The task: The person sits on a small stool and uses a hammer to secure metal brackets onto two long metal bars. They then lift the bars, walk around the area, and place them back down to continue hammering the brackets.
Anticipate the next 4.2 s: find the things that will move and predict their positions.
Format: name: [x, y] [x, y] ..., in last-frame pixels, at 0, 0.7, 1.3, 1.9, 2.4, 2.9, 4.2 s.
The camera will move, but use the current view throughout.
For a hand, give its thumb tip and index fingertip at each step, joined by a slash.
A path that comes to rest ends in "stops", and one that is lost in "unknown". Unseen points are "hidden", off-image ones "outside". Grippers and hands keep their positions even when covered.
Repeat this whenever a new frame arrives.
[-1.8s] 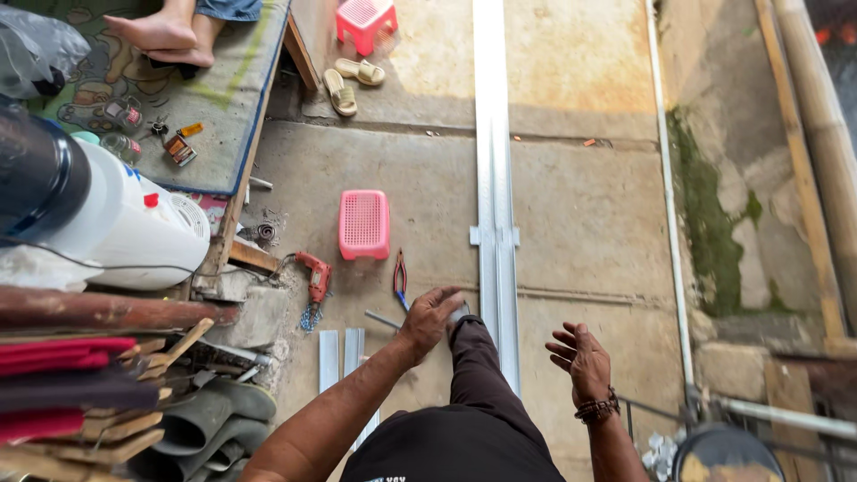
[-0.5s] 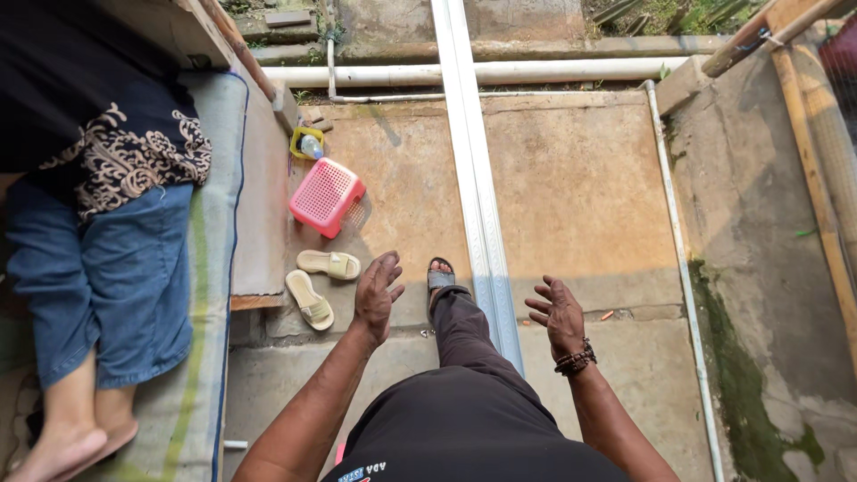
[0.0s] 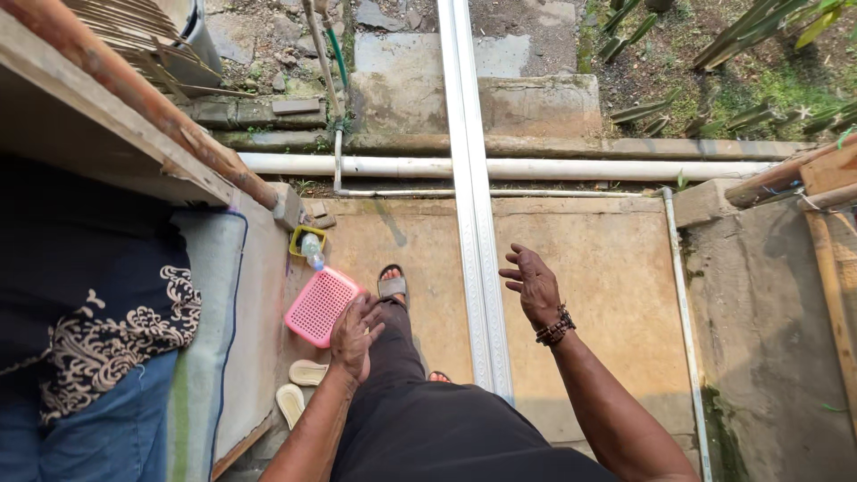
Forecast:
left hand: [361, 308]/[367, 292] [409, 42]/[417, 55] outside outside outside outside outside
right hand: [525, 255]/[515, 247] [512, 76]/[503, 87] outside outside outside outside outside

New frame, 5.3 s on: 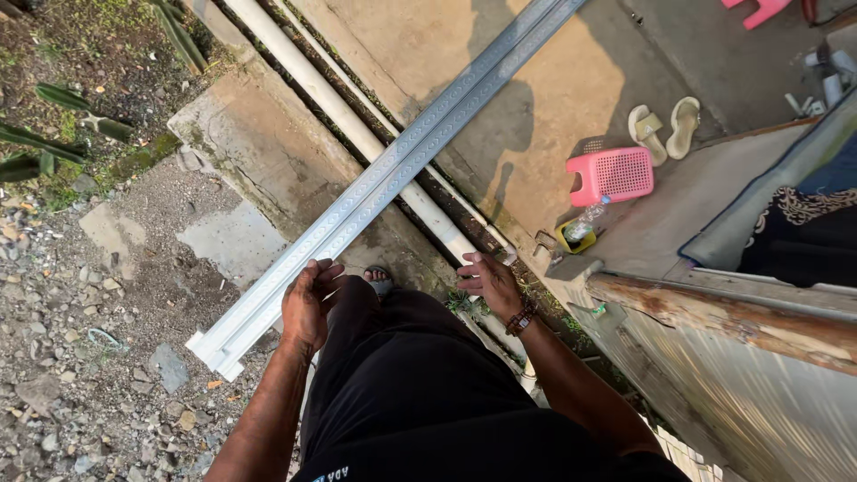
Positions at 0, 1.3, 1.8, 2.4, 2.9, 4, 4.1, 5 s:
left hand: [310, 263]/[331, 263] outside outside outside outside outside outside outside
right hand: [480, 254]/[466, 256] [640, 30]/[604, 50] outside outside outside outside outside outside

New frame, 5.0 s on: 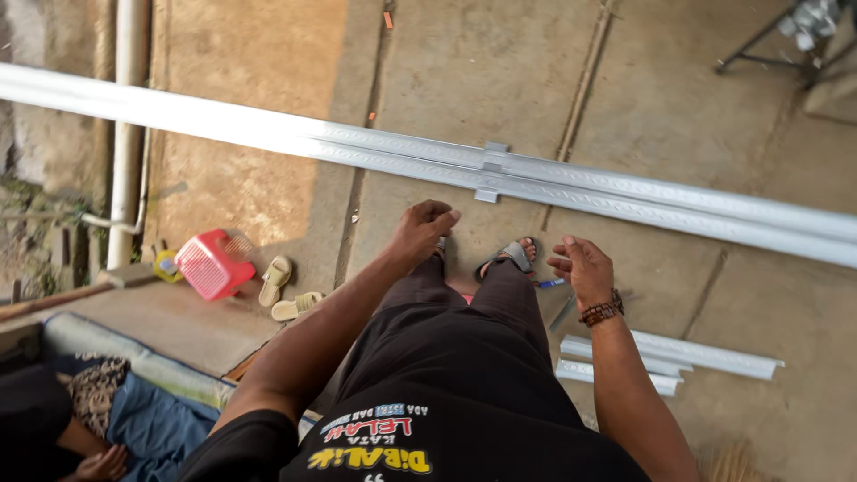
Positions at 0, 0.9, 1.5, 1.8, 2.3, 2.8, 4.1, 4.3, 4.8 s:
left hand: [452, 214]/[449, 215] [364, 345]/[362, 336] [379, 338]/[373, 334] [395, 222]/[391, 220] [395, 215]/[394, 209] [409, 253]/[396, 226] [412, 263]/[400, 240] stops
right hand: [569, 238]/[561, 240] [423, 345]/[431, 338] [447, 313]/[452, 314] [448, 241]/[453, 236] [459, 228]/[463, 214] [455, 260]/[459, 240] stops

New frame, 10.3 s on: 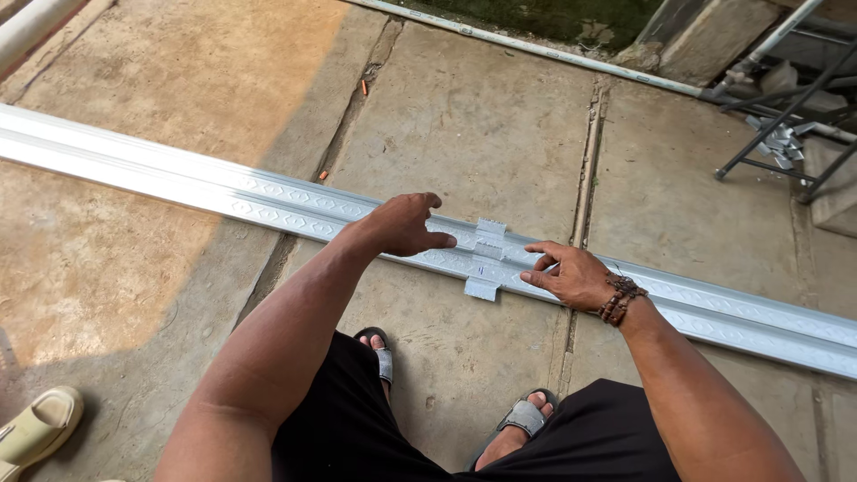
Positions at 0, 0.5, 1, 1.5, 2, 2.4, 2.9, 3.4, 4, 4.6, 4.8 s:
left hand: [450, 244]/[434, 203] [446, 255]/[429, 216] [454, 272]/[443, 251] [467, 292]/[455, 272] [476, 300]/[467, 273] [475, 296]/[466, 266] [467, 276]/[457, 237] [490, 253]/[452, 197] [489, 247]/[453, 200] stops
right hand: [523, 278]/[529, 251] [533, 276]/[540, 247] [528, 281]/[540, 240] [522, 289]/[528, 246] [518, 288]/[525, 245] [514, 290]/[523, 251] [511, 288]/[523, 248] [505, 264]/[551, 201] [514, 256]/[566, 197] stops

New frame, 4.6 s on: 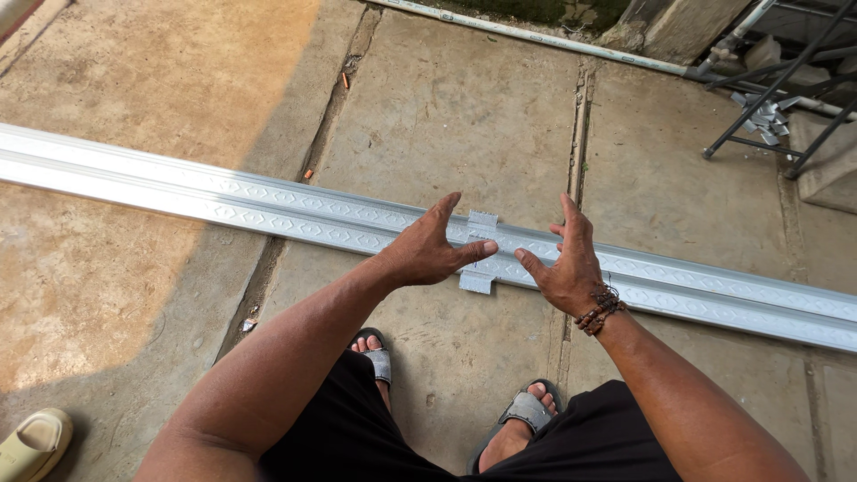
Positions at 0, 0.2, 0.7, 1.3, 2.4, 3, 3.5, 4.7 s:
left hand: [494, 248]/[454, 197] [492, 248]/[452, 196] [483, 239]/[440, 196] [479, 239]/[451, 218] [483, 246]/[458, 228] stops
right hand: [517, 255]/[567, 193] [516, 255]/[566, 193] [517, 251]/[567, 189] [501, 260]/[545, 196] [500, 264]/[541, 199] stops

